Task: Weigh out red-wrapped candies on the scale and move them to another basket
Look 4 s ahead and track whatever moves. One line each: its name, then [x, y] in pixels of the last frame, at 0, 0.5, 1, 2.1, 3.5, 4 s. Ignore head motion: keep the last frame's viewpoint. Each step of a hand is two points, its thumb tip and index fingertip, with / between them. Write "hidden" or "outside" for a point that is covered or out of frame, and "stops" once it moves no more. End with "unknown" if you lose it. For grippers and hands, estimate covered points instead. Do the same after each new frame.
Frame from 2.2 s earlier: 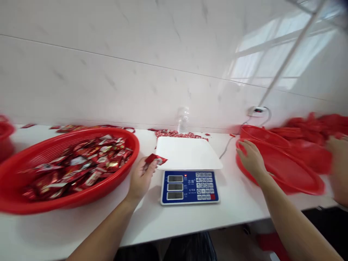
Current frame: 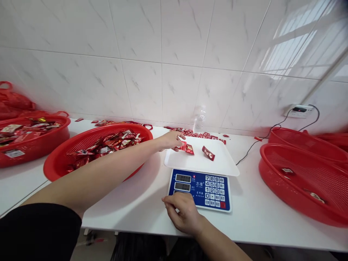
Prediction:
red and gold candy packet: [188, 149] [191, 148] hidden [193, 157] stops
left hand: [184, 145]/[186, 140] [196, 159]/[194, 148] [212, 163]/[210, 157] [141, 151]/[139, 142] [191, 138]/[193, 135] [198, 143]/[198, 141]
right hand: [168, 204]/[162, 203] [168, 205]/[161, 203] [168, 205]/[162, 203] [166, 211]/[159, 210] [164, 208]/[157, 205] [164, 208]/[157, 205]

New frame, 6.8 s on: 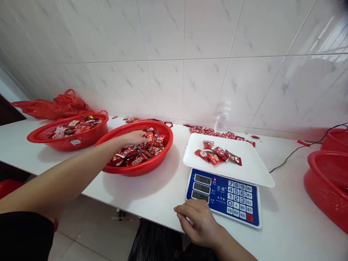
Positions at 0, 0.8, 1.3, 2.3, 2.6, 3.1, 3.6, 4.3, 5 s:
dark red candy packet: [234, 157] [234, 157] [234, 157] [234, 157] [234, 157] [228, 145] hidden hidden hidden
maroon candy packet with white lettering: hidden hidden [184, 145] [177, 148] stops
left hand: [152, 142]/[147, 143] [178, 133]/[178, 131] [190, 148]/[188, 140] [181, 149]/[178, 143] stops
right hand: [180, 217]/[174, 213] [180, 213]/[174, 209] [179, 216]/[174, 212] [212, 192]/[206, 187] [239, 162]/[235, 155] [228, 144]/[227, 142] [197, 150]/[202, 137] [197, 151]/[198, 143] [208, 139]/[203, 139]

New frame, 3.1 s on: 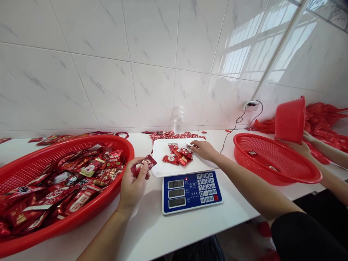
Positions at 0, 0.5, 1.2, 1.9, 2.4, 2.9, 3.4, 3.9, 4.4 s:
dark red candy packet: [192, 148] hidden hidden hidden [187, 162] [189, 159] [190, 156] stops
red and gold candy packet: [183, 160] hidden hidden hidden hidden [180, 156] [183, 146] [194, 140] [194, 149]
small red and white candy packet: [173, 147] hidden hidden hidden [169, 148] [162, 153] stops
right hand: [192, 147]/[190, 145] [167, 160]/[168, 146] [167, 162]/[166, 153] [174, 146]/[170, 147] [173, 147]/[168, 146] [178, 163]/[175, 152] [183, 144]/[183, 145] [197, 131]/[194, 136] [193, 143]/[193, 148]

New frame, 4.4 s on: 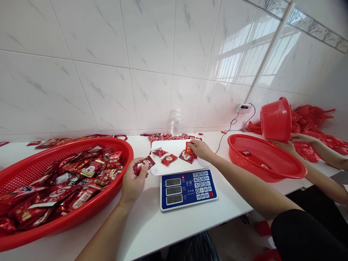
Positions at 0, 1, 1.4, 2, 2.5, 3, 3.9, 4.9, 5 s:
red and gold candy packet: [190, 149] [182, 155] [186, 151] [171, 156] [163, 154] [194, 137] [214, 142] [251, 139] [250, 142]
right hand: [189, 144]/[189, 149] [177, 160]/[177, 151] [180, 155]/[180, 147] [166, 162]/[164, 152] [160, 161]/[158, 151] [188, 138]/[189, 132] [207, 143]/[208, 136] [245, 138]/[252, 135] [245, 142]/[252, 138]

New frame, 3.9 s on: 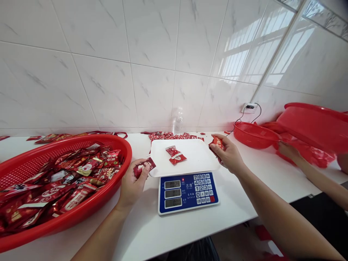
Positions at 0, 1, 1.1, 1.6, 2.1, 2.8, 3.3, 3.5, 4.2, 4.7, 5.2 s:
red and gold candy packet: [217, 144] [256, 140] [255, 143] hidden hidden hidden hidden hidden hidden hidden hidden
maroon candy packet with white lettering: [144, 167] [144, 167] [144, 167] [145, 167] [143, 167] [148, 163] [175, 164] stops
left hand: [148, 166]/[146, 161] [148, 166]/[146, 160] [148, 166]/[146, 160] [148, 167]/[146, 161] [147, 167]/[145, 161] [149, 166]/[148, 159] [162, 160]/[162, 148] [120, 164]/[124, 157] [116, 177]/[106, 158] [103, 175]/[109, 165] [100, 182]/[102, 164]
right hand: [210, 144]/[211, 136] [250, 140]/[258, 136] [250, 143]/[258, 139] [193, 151]/[193, 138] [177, 149]/[176, 149] [246, 142]/[249, 140] [190, 166]/[185, 154] [199, 166]/[195, 158] [203, 173]/[199, 171] [204, 171]/[200, 168] [204, 170]/[200, 168]

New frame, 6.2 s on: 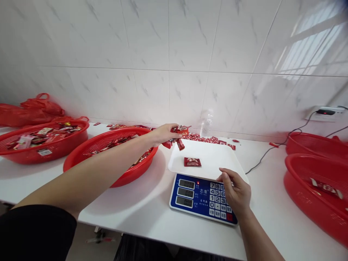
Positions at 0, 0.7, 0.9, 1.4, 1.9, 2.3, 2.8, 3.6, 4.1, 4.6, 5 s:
orange-red candy packet: [182, 131] [207, 161] stops
slim dark red candy packet: [180, 144] [207, 152] stops
small red candy packet: [167, 144] [197, 154] [196, 153] [195, 151] stops
red and white candy packet: hidden hidden hidden hidden hidden hidden hidden hidden hidden [111, 152] [164, 144]
left hand: [183, 137]/[184, 133] [191, 148]/[196, 141] [196, 152]/[195, 144] [210, 160]/[206, 147] [199, 148]/[197, 142] [181, 149]/[180, 145] [195, 150]/[197, 146] [136, 161]/[138, 156] [124, 169]/[138, 158] [115, 152]/[115, 148] [172, 139]/[172, 133]

